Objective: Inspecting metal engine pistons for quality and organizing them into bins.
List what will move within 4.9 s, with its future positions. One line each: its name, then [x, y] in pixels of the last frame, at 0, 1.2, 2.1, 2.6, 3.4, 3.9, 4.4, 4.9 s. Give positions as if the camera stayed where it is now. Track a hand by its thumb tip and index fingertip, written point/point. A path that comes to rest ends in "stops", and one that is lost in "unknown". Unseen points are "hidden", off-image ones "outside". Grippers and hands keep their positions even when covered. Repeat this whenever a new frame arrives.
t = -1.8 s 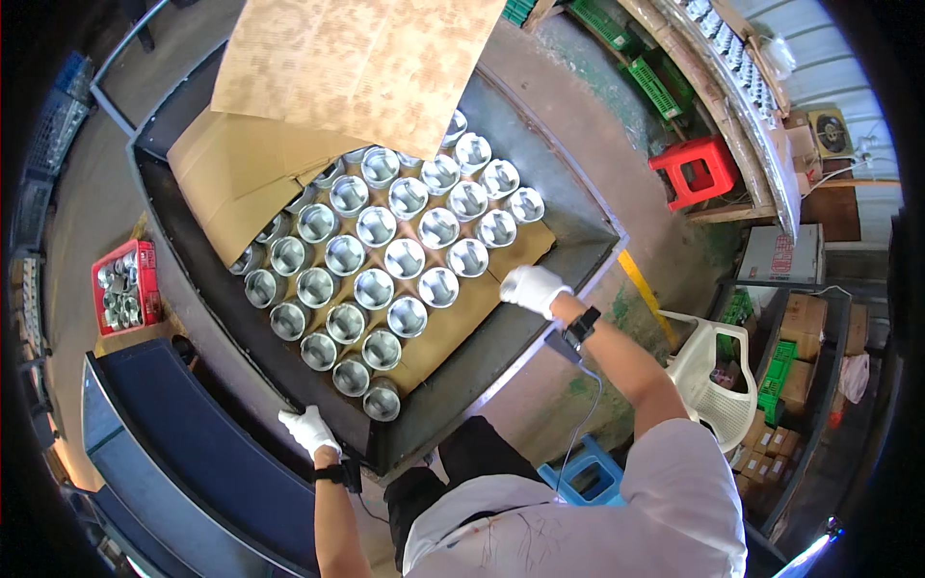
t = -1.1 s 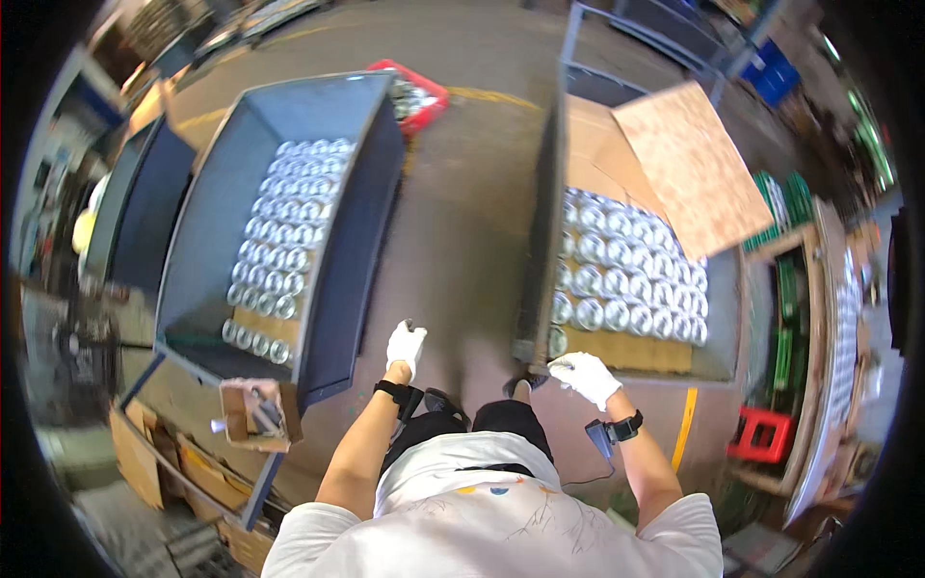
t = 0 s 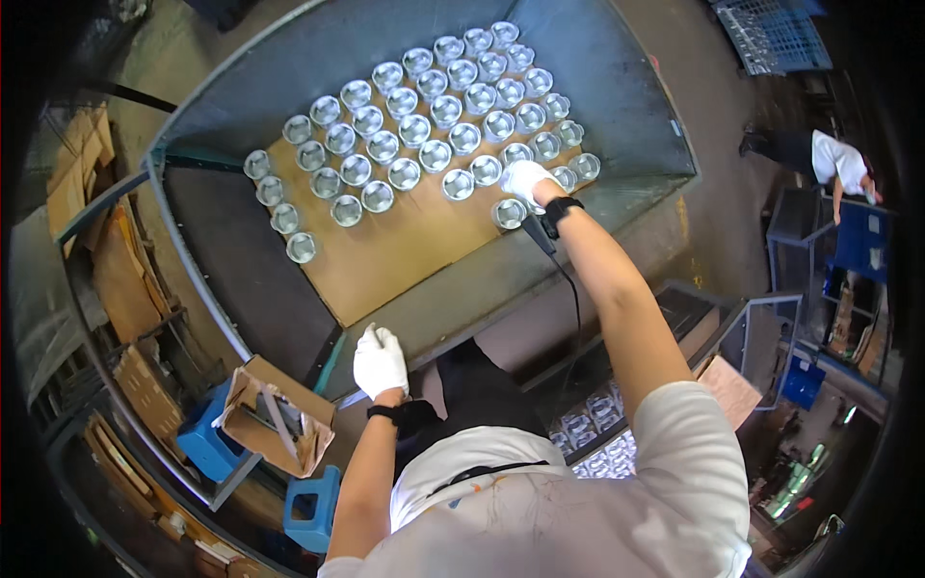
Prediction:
silver metal piston: [509, 214] [478, 216] [493, 343] [539, 480] [591, 537] [592, 549] [603, 540] [599, 537]
left hand: [383, 333]/[372, 328] [380, 354]/[375, 350] [416, 360]/[421, 337] [525, 472]/[552, 486] [600, 544]/[580, 560] [608, 551]/[595, 555] [614, 546]/[610, 538] [622, 543]/[609, 543]
right hand: [502, 183]/[503, 179] [483, 204]/[484, 205] [532, 330]/[509, 308] [587, 478]/[574, 459] [608, 534]/[607, 522] [595, 561]/[605, 553] [607, 553]/[612, 541] [601, 546]/[599, 541]

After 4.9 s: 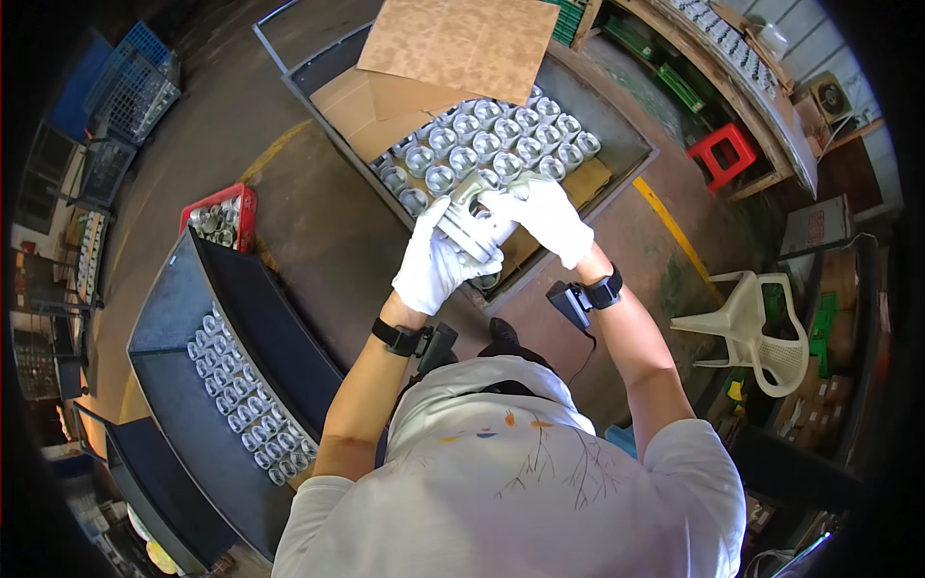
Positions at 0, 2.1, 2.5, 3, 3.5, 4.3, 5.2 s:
silver metal piston: [478, 217] [519, 241] [513, 257] [512, 261] stops
left hand: [443, 197]/[486, 195] [461, 284]/[425, 287] [458, 293]/[424, 292] [458, 292]/[426, 292] [457, 293]/[425, 291] [456, 294]/[424, 291] [453, 300]/[420, 296]
right hand: [497, 207]/[495, 209] [527, 244]/[531, 240] [520, 256]/[522, 253] [519, 260]/[519, 259] [517, 262]/[521, 260] stops

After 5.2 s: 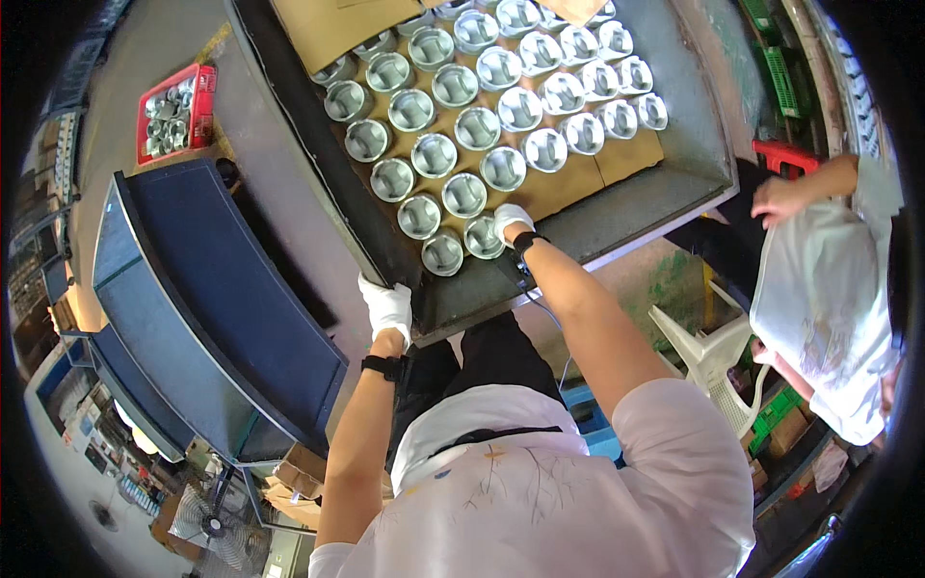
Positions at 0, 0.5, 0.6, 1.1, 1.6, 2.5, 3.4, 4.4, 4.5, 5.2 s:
left hand: [398, 281]/[361, 267] [398, 279]/[362, 265] [397, 278]/[362, 265] [398, 270]/[363, 255] [397, 262]/[366, 249] [316, 326]/[314, 318] outside/[243, 577] outside outside outside
right hand: [493, 229]/[499, 223] [492, 227]/[501, 220] [493, 229]/[502, 225] [519, 223]/[519, 217] [526, 228]/[527, 229] [485, 239]/[488, 233] outside outside outside outside

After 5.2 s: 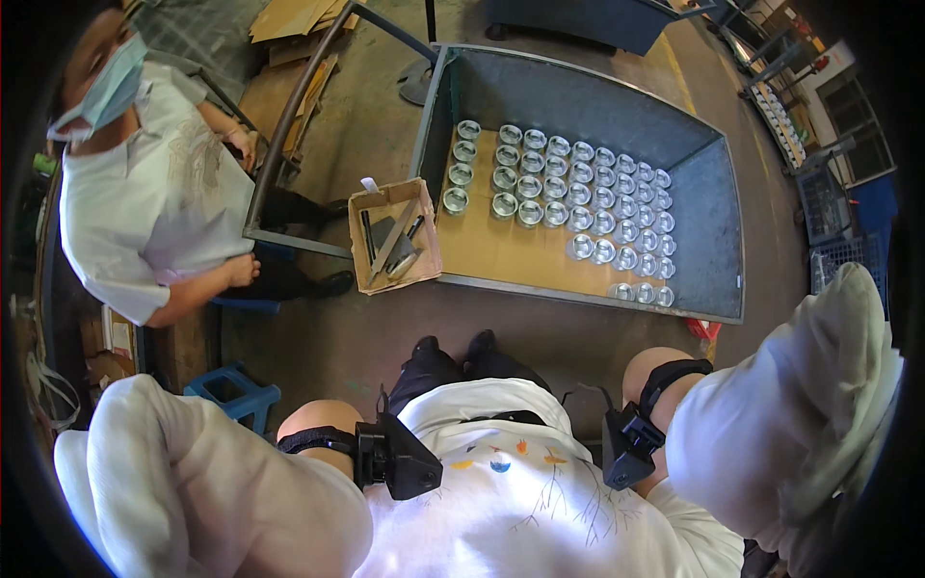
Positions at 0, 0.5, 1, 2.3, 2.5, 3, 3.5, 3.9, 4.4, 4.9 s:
silver metal piston: [503, 205] [503, 205] [503, 205] [503, 205] [503, 205] [498, 213] [496, 209] [515, 200] [495, 243] [469, 264]
right hand: [809, 500]/[829, 441] outside/[813, 518] outside/[708, 134] [506, 224]/[510, 226] [496, 225]/[506, 225] [503, 222]/[503, 222] [510, 210]/[501, 210] [514, 218]/[514, 203] [522, 224]/[505, 219] [515, 243]/[501, 230]

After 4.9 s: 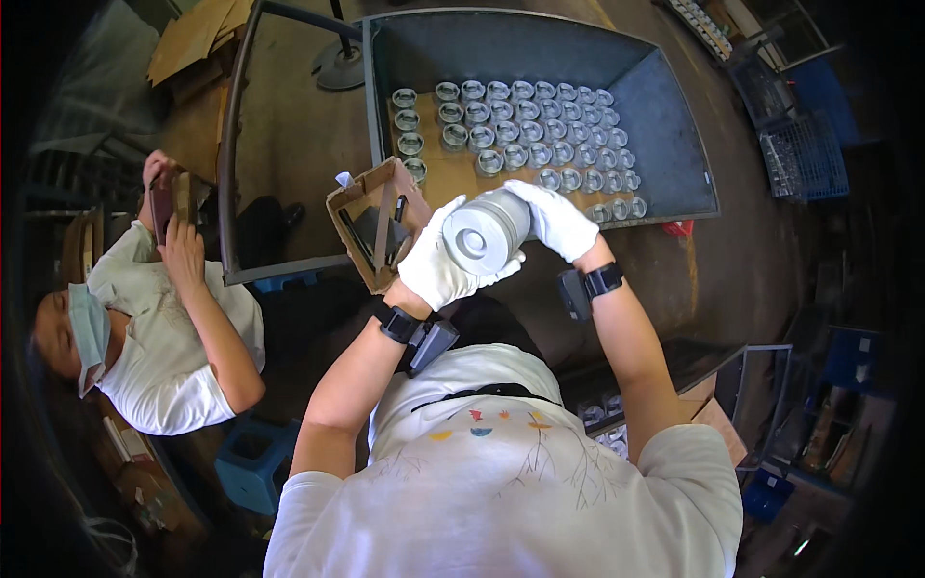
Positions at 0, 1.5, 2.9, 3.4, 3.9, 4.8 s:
silver metal piston: [486, 231] [544, 213] [563, 220] [558, 243] [480, 320] [462, 358]
left hand: [463, 202]/[496, 205] [509, 201]/[517, 197] [533, 219]/[536, 209] [530, 239]/[531, 236] [470, 305]/[478, 300] [458, 335]/[466, 332]
right hand: [520, 197]/[499, 187] [544, 197]/[525, 198] [574, 178]/[549, 183] [578, 199]/[563, 194] [526, 272]/[519, 263] [507, 317]/[501, 311]

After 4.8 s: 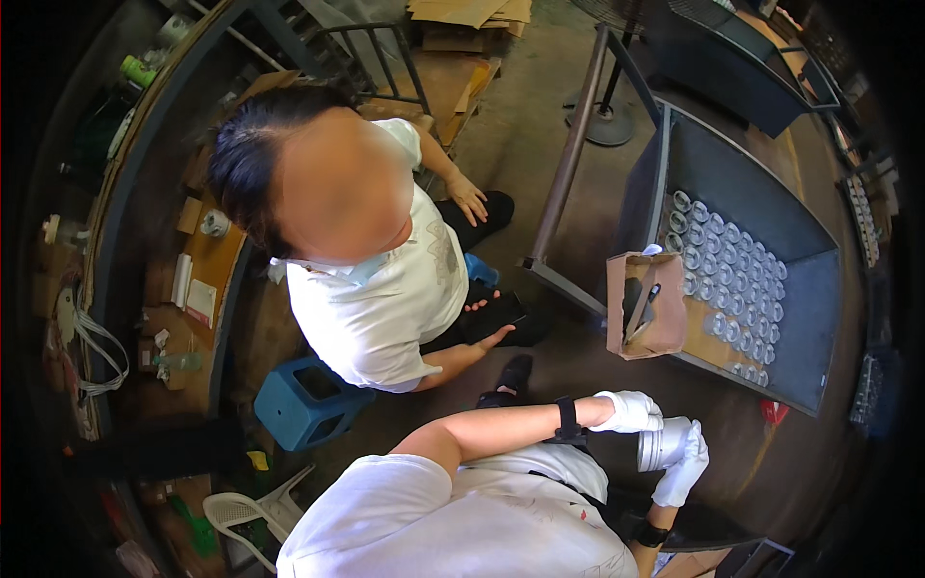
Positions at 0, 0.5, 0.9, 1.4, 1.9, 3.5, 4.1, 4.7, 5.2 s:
left hand: [659, 424]/[654, 424] [675, 427]/[665, 435] [684, 406]/[676, 416] [685, 414]/[676, 423] [676, 399]/[675, 408] [677, 402]/[677, 411] [675, 402]/[676, 410] [684, 399]/[681, 412] [685, 399]/[680, 412]
right hand: [698, 428]/[689, 421] [704, 444]/[697, 435] [711, 427]/[697, 419] [707, 438]/[704, 422] [705, 425]/[701, 409] stops

